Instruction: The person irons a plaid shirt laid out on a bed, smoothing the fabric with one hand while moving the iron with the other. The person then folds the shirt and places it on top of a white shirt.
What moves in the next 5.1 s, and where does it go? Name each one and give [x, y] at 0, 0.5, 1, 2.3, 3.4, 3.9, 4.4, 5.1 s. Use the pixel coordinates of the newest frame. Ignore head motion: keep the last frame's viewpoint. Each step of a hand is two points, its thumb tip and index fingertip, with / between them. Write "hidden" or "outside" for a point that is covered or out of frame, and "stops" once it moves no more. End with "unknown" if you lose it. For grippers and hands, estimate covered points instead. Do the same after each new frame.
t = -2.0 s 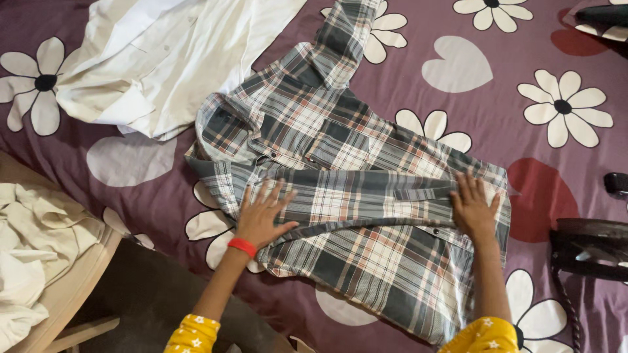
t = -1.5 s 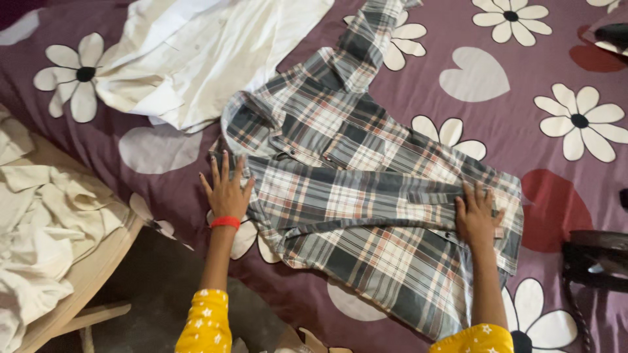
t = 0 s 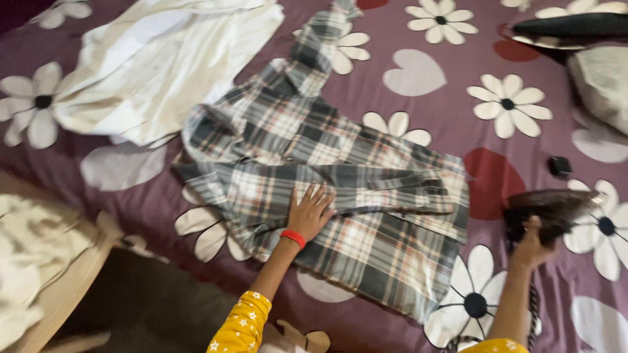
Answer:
black and silver clothes iron: [548, 214] [465, 195] [245, 203] [244, 199] [288, 192] [295, 193] [309, 200] [311, 199]
left hand: [332, 209]/[330, 186] [248, 196]/[219, 174] [248, 212]/[204, 179] [248, 220]/[207, 178] [261, 211]/[220, 172] [260, 213]/[219, 173] stops
right hand: [531, 211]/[549, 213] [481, 177]/[489, 180] [251, 183]/[261, 178] [241, 171]/[258, 174] [283, 162]/[299, 166] [291, 164]/[302, 164] [305, 170]/[319, 173] [311, 171]/[326, 173]

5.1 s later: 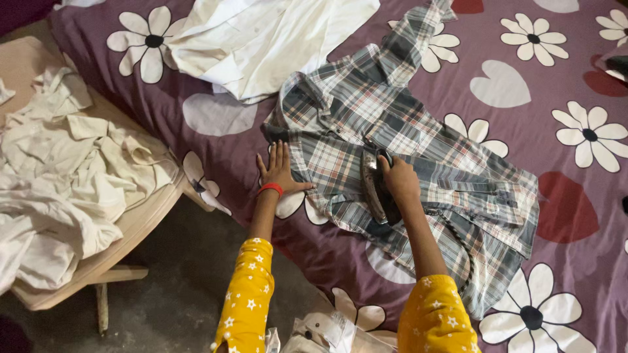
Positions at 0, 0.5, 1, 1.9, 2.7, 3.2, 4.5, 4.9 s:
black and silver clothes iron: [379, 184] [384, 182] [389, 191] [409, 189] [426, 193] [433, 198] [477, 217] [484, 215]
left hand: [313, 187]/[282, 142] [312, 185]/[281, 139] [309, 188]/[280, 143] [310, 188]/[281, 143] [310, 189]/[281, 143] [330, 172]/[296, 136] [356, 181]/[339, 152] [357, 179]/[340, 151]
right hand: [379, 157]/[390, 163] [388, 155]/[398, 163] [395, 159]/[405, 170] [418, 159]/[427, 167] [435, 164]/[444, 175] [439, 168]/[448, 179] [494, 189]/[502, 201] [502, 190]/[509, 201]

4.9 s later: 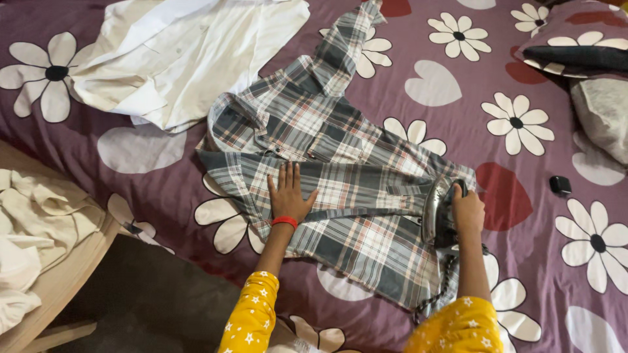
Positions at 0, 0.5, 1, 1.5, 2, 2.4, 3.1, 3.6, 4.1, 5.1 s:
black and silver clothes iron: [443, 211] [438, 202] [330, 202] [280, 192] [271, 193] [264, 198] [272, 200] [280, 199] [310, 199] [353, 212]
left hand: [316, 191]/[295, 164] [302, 191]/[284, 165] [289, 215]/[246, 182] [297, 243]/[271, 212] [284, 261]/[276, 239] [280, 262]/[272, 241] [277, 264]/[271, 242] [276, 260]/[270, 238] stops
right hand: [456, 185]/[464, 195] [440, 182]/[447, 185] [325, 194]/[330, 188] [272, 182]/[281, 176] [257, 185]/[268, 183] [247, 189]/[255, 182] [258, 185]/[275, 189] [267, 179]/[286, 181] [297, 179]/[312, 182] [345, 185]/[356, 188]

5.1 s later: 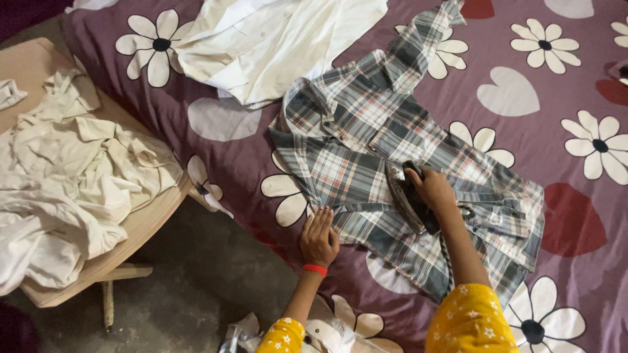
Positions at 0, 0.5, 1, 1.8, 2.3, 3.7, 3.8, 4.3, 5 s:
black and silver clothes iron: [410, 197] [428, 203] [445, 207] [447, 209] [493, 213] [396, 198] [372, 202] [321, 199] [294, 165]
left hand: [331, 227]/[330, 209] [330, 228]/[330, 209] [327, 227]/[328, 209] [423, 206]/[422, 179] [421, 208]/[420, 183] [360, 242]/[358, 228] [357, 244]/[362, 229] [361, 257]/[357, 260] [354, 263]/[354, 260]
right hand: [407, 170]/[416, 175] [428, 175]/[437, 183] [452, 177]/[459, 186] [456, 179]/[464, 192] [509, 187]/[516, 199] [397, 193]/[400, 181] [370, 196]/[377, 186] [313, 191]/[323, 184] [287, 155]/[301, 155]

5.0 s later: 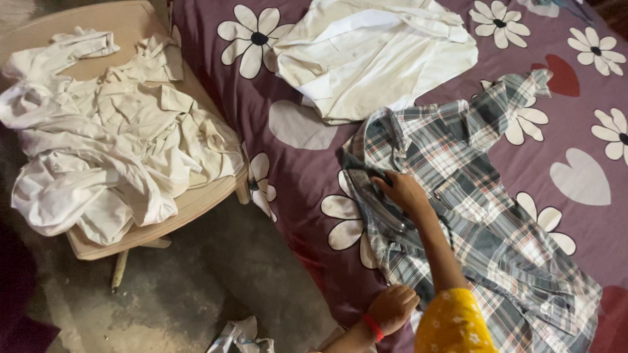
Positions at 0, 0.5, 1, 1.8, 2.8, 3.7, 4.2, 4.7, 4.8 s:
black and silver clothes iron: [378, 190] [399, 208] [419, 214] [435, 221] [549, 301] outside outside outside outside
left hand: [412, 307]/[412, 303] [420, 300]/[422, 295] [417, 298]/[420, 292] [417, 294]/[420, 291] [419, 292]/[423, 290] [416, 290]/[420, 286] [415, 287]/[421, 283] [412, 285]/[416, 282] [412, 283]/[415, 281]
right hand: [375, 179]/[386, 182] [396, 191]/[407, 195] [416, 197]/[425, 203] [433, 202]/[441, 206] [556, 274]/[564, 280] outside outside outside outside

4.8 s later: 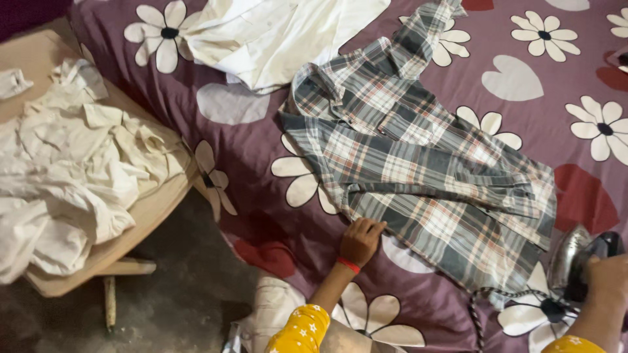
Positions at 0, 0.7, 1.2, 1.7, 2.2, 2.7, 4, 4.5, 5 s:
grey plaid shirt: [412, 164] [412, 164] [412, 164] [412, 164] [374, 137] [379, 103] [391, 195] [382, 197] [392, 209]
left hand: [381, 228]/[383, 225] [385, 146]/[382, 141] [373, 126]/[375, 108] [362, 131]/[365, 115] [360, 140]/[364, 125] [358, 148]/[362, 134] [333, 133]/[339, 142] [328, 128]/[327, 131] [340, 132]/[332, 137]
right hand: [592, 248]/[620, 259] [399, 147]/[411, 130] [376, 129]/[377, 115] [381, 107]/[389, 96] [411, 72]/[417, 79] [409, 54]/[407, 60] [543, 173]/[506, 185] [507, 271]/[489, 257] [495, 321]/[499, 313]

